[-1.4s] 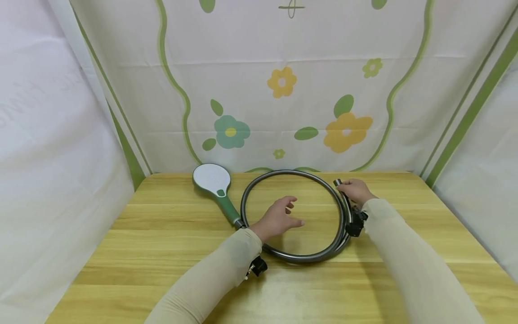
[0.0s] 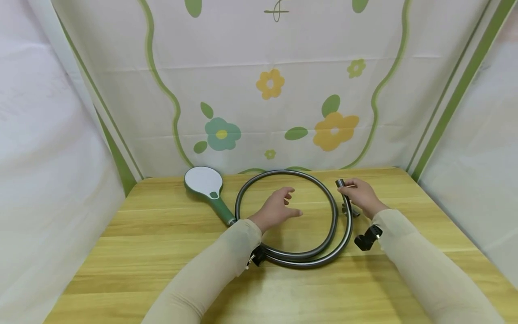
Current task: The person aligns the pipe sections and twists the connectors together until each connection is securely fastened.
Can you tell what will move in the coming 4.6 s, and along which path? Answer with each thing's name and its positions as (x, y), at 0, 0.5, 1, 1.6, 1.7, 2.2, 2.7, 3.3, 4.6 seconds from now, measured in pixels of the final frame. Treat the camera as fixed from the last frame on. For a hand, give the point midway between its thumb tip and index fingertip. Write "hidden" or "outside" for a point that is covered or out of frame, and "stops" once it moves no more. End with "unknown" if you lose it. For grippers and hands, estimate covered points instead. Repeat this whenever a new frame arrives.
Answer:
gray shower hose with green shower head: (299, 264) (299, 266) (302, 267) (305, 271) (305, 272) (307, 274) (308, 276) stops
left hand: (299, 202) (302, 199) (305, 198) (316, 198) (317, 198) (322, 197) (330, 198) (340, 199) (348, 204)
right hand: (342, 187) (348, 189) (356, 191) (362, 198) (363, 199) (366, 203) (369, 207) stops

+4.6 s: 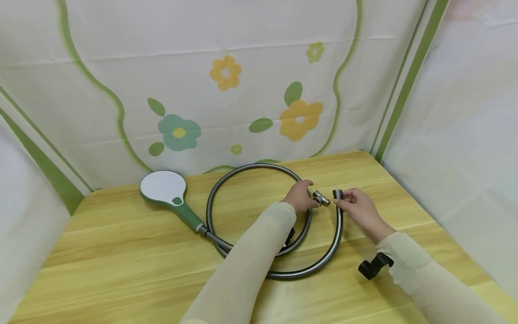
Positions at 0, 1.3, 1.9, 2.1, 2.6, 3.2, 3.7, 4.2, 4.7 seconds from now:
left hand: (318, 194) (323, 197) stops

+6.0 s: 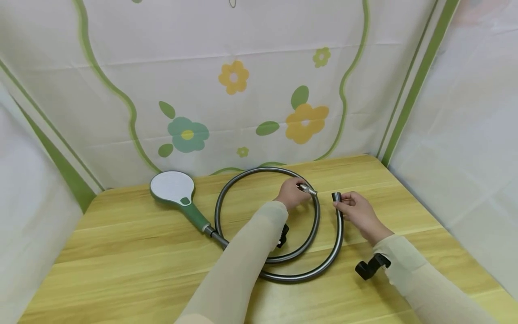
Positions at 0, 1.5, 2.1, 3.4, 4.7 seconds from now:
gray shower hose with green shower head: (286, 279) (280, 281) (279, 283) (276, 283) (272, 284)
small chrome valve connector: (307, 189) (282, 181) (281, 184) (271, 182) (269, 181)
left hand: (310, 192) (284, 179) (282, 179) (272, 176) (271, 173)
right hand: (337, 201) (322, 195) (316, 196) (304, 194) (291, 193)

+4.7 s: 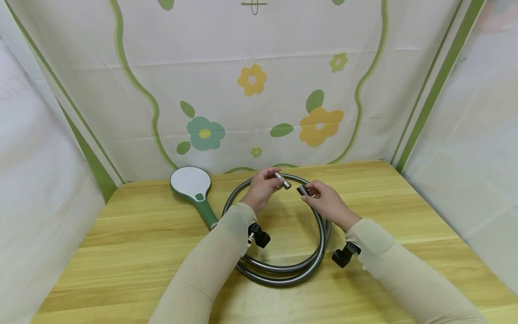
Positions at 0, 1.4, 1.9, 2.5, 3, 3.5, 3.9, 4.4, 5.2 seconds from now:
right hand: (304, 194) (297, 194) stops

